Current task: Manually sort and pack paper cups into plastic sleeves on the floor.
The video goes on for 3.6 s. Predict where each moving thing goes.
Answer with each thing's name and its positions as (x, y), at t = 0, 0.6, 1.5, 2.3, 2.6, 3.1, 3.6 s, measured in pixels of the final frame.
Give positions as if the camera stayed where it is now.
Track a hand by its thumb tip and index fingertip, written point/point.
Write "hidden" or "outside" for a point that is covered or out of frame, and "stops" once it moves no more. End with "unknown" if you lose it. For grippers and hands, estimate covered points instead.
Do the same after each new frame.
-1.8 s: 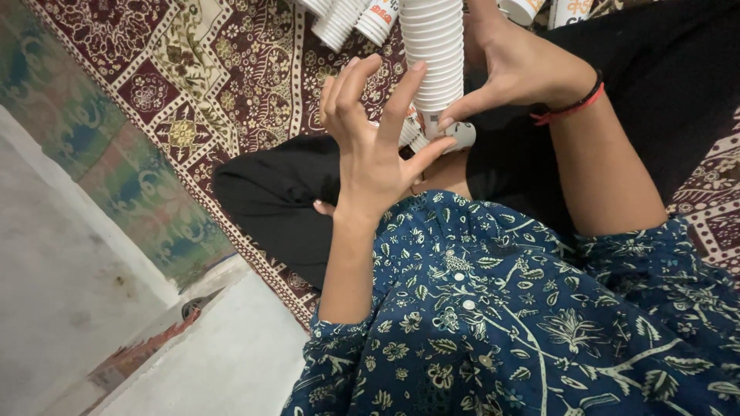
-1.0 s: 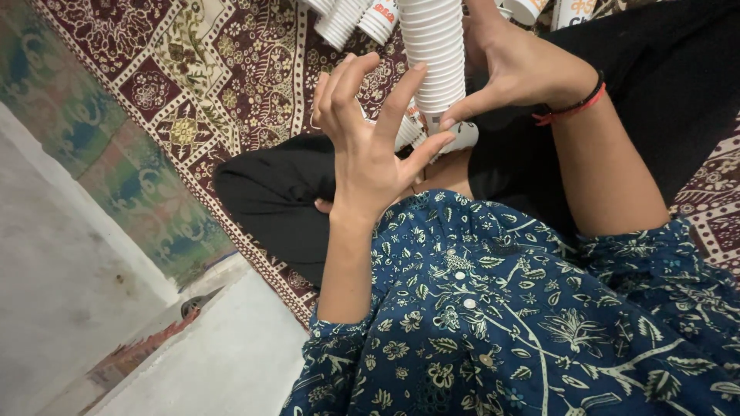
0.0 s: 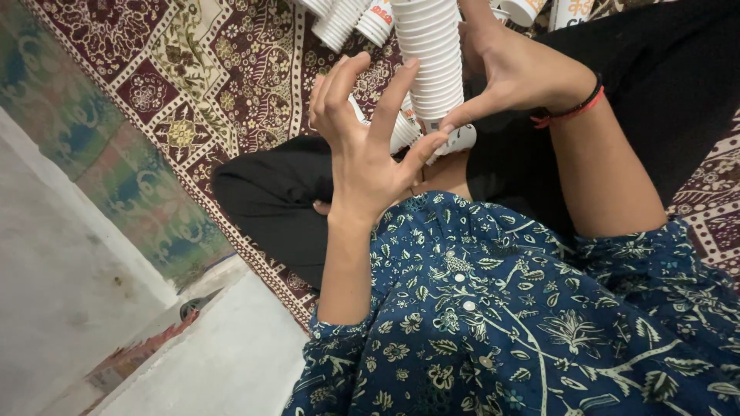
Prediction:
tall stack of white paper cups: (430, 62) (428, 64) (424, 66) (424, 70) (422, 71) stops
left hand: (447, 134)/(409, 69) (444, 134)/(406, 67) (437, 135)/(401, 64) (437, 133)/(394, 59) (435, 127)/(392, 54) (433, 129)/(388, 51) (432, 127)/(383, 57)
right hand: (444, 132)/outside (442, 132)/outside (442, 137)/outside (440, 140)/outside (441, 141)/outside (442, 146)/outside (439, 147)/(408, 3)

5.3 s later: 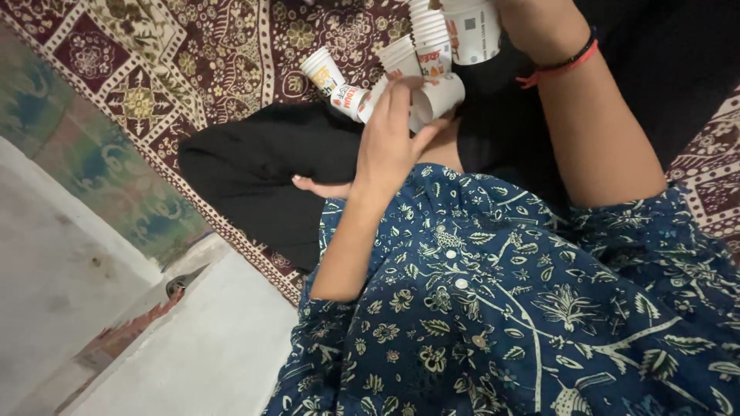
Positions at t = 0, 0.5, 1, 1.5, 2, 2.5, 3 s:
tall stack of white paper cups: hidden hidden hidden (455, 28) (421, 21) (400, 44) (402, 48)
white paper cup with red lettering: (438, 96) (451, 112) (432, 107) (396, 63) (333, 60) (320, 43) (348, 35)
left hand: (444, 124)/(421, 80) (454, 136)/(453, 92) (431, 125)/(417, 89) (382, 87)/(374, 86) (328, 83)/(322, 79) (314, 73)/(309, 66) (341, 66)/(338, 61)

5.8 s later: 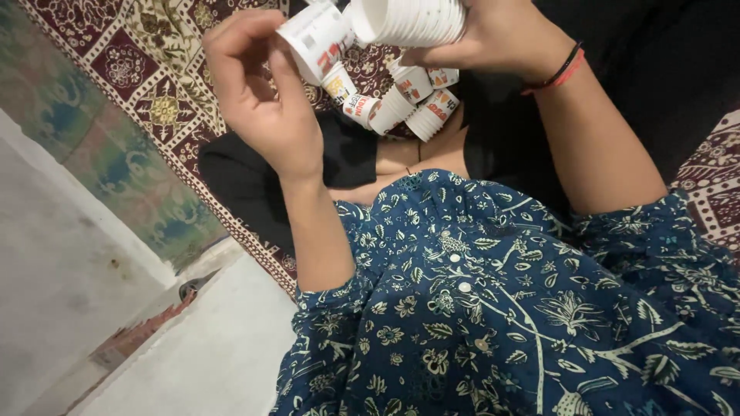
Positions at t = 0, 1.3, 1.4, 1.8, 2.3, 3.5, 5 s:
tall stack of white paper cups: hidden (403, 33) (401, 33) (401, 25) (412, 12) (414, 14) (422, 19)
white paper cup with red lettering: (316, 42) (353, 27) (350, 27) hidden hidden hidden hidden
left hand: (278, 37)/(266, 23) (370, 44)/(339, 4) (369, 47)/(338, 3) (368, 51)/outside (379, 81)/outside (390, 81)/(363, 8) (401, 88)/(389, 18)

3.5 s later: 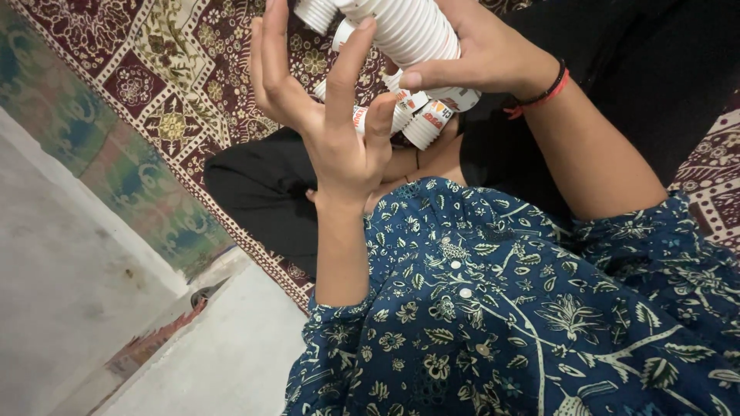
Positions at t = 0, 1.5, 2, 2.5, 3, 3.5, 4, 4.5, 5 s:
tall stack of white paper cups: (414, 35) (422, 39) (422, 41) (424, 43) (428, 48) (431, 45) (432, 46) (437, 46) (439, 47)
left hand: (389, 100)/(364, 32) (398, 106)/(388, 41) (402, 108)/(395, 45) (404, 113)/(398, 48) (403, 111)/(401, 48) (408, 111)/(407, 49) (416, 116)/(412, 52) (417, 118)/(417, 56) (423, 119)/(420, 55)
right hand: (407, 86)/(390, 16) (411, 96)/(393, 29) (413, 95)/(392, 22) (416, 94)/(397, 20) (477, 20)/(399, 16) (487, 2)/(397, 9) (486, 7)/(403, 9) (490, 3)/(410, 12) (489, 3)/(411, 13)

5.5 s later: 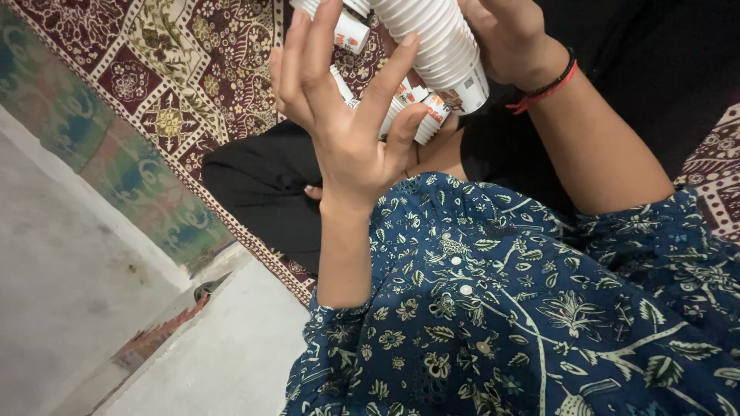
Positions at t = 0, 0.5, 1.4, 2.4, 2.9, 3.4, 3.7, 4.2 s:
tall stack of white paper cups: (436, 42) (439, 41) (443, 41) (448, 41) (450, 43) (452, 46) stops
left hand: (425, 112)/(415, 45) (435, 113)/(423, 44) (439, 120)/(427, 52) (437, 124)/(428, 63) (439, 126)/(431, 68) (440, 128)/(436, 71) (441, 131)/(438, 77) (444, 138)/(440, 81)
right hand: outside (538, 35)/(459, 38) (570, 48)/(480, 50) outside/(425, 3) unknown

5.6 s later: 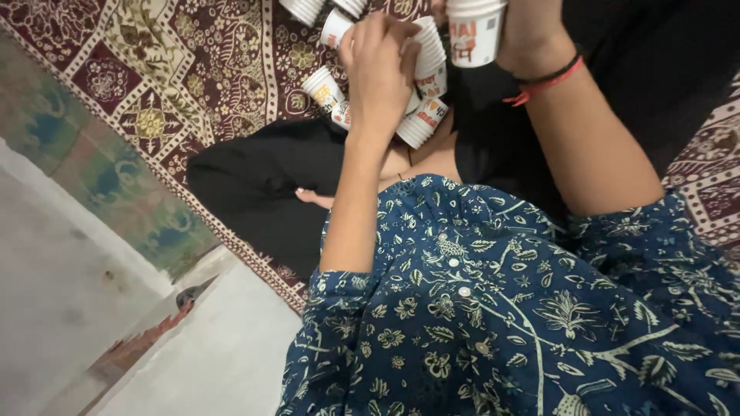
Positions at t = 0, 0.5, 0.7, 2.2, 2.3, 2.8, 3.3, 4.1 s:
tall stack of white paper cups: hidden (424, 19) (416, 33) (413, 54) (410, 52) (422, 70) (499, 14) (425, 43)
white paper cup with red logo: (338, 29) (338, 29) (338, 29) (338, 29) (338, 29) (338, 29) (338, 29) outside
short stack of printed paper cups: (429, 55) outside stops
left hand: (419, 43)/(415, 22) (412, 60)/(406, 54) (394, 53)/(390, 45) (317, 52)/(325, 35) (321, 53)/(330, 37) (349, 36)/(362, 31) (343, 32)/(329, 6) (300, 9)/outside

